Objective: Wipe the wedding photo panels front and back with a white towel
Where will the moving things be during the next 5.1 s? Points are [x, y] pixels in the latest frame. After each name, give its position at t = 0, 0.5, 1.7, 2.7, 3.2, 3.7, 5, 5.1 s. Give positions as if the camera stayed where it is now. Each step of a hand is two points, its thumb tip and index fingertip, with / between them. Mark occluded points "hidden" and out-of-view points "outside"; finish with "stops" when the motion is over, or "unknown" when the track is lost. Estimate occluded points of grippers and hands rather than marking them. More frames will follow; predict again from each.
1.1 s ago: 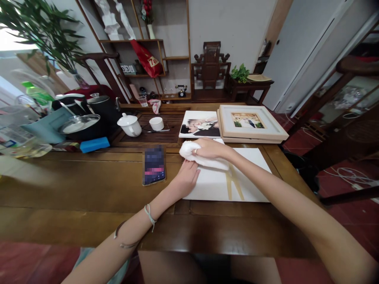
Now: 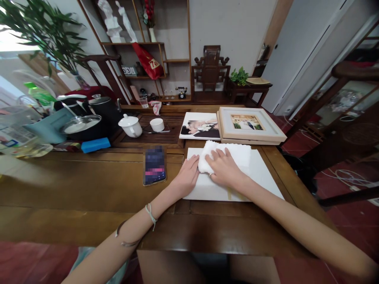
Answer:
white towel: [224, 159] [228, 200] [229, 165] [209, 155] [243, 155] hidden [254, 165] [251, 159]
right hand: [212, 172]/[207, 157] [215, 225]/[201, 196] [223, 179]/[213, 171] [203, 150]/[198, 152] [233, 149]/[227, 151] unknown

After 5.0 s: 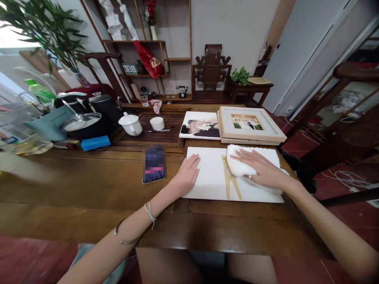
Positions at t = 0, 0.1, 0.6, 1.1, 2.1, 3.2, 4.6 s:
white towel: [253, 165] [250, 159] [248, 194] [233, 164] [224, 203] [226, 171] [259, 171]
right hand: [247, 174]/[231, 158] [240, 168]/[228, 152] [252, 213]/[219, 190] [230, 179]/[211, 163] [209, 227]/[196, 193] [224, 171]/[212, 164] [260, 185]/[242, 169]

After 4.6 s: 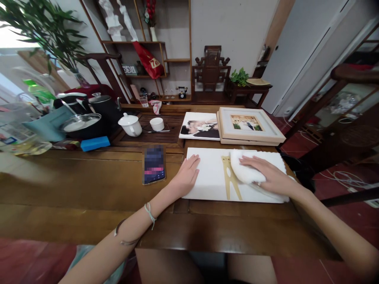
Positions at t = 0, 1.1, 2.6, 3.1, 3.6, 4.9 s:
white towel: [258, 171] [252, 159] [245, 187] [234, 166] [230, 163] [235, 195]
right hand: [259, 185]/[241, 169] [247, 165]/[235, 151] [251, 200]/[223, 185] [235, 183]/[212, 168] [226, 176]/[210, 163] [241, 216]/[211, 198]

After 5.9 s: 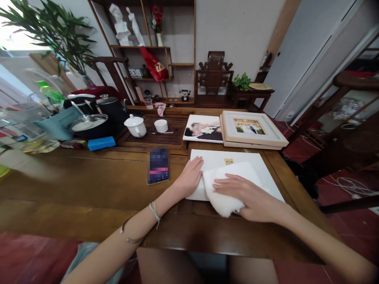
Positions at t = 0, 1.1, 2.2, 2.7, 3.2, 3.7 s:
white towel: [232, 187] [253, 161] [274, 196] [261, 163] [271, 193] [248, 169]
right hand: [243, 206]/[214, 192] [249, 161]/[239, 157] [288, 212]/[256, 195] [256, 169]/[243, 155] [266, 196]/[246, 179] [240, 176]/[227, 162]

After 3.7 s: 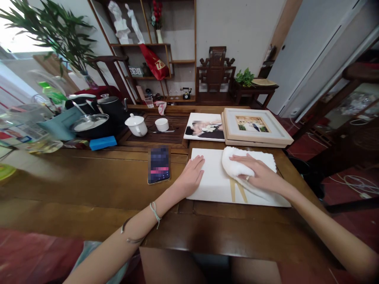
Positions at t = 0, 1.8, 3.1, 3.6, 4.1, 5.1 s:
white towel: [250, 168] [267, 180] [247, 173] [232, 162] [230, 188] [225, 158]
right hand: [242, 175]/[228, 161] [264, 178]/[252, 168] [235, 184]/[221, 163] [222, 175]/[210, 159] [229, 212]/[203, 187] [216, 153]/[213, 154]

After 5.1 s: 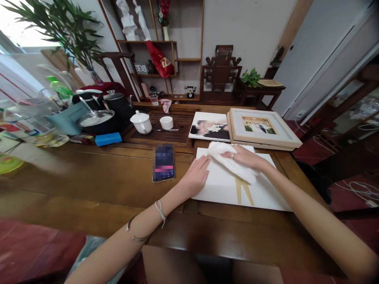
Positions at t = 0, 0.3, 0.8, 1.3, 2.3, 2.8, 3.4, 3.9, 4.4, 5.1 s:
white towel: [232, 159] [264, 167] [276, 189] [275, 181] [289, 208] [273, 170] [278, 185] [246, 181] [238, 167] [243, 177]
right hand: [223, 153]/[220, 154] [255, 160]/[251, 152] [262, 185]/[253, 169] [246, 179]/[249, 159] [255, 193]/[260, 174] [245, 162]/[253, 150] [251, 177]/[254, 163] [227, 195]/[219, 175] [222, 169]/[218, 155] [235, 187]/[221, 169]

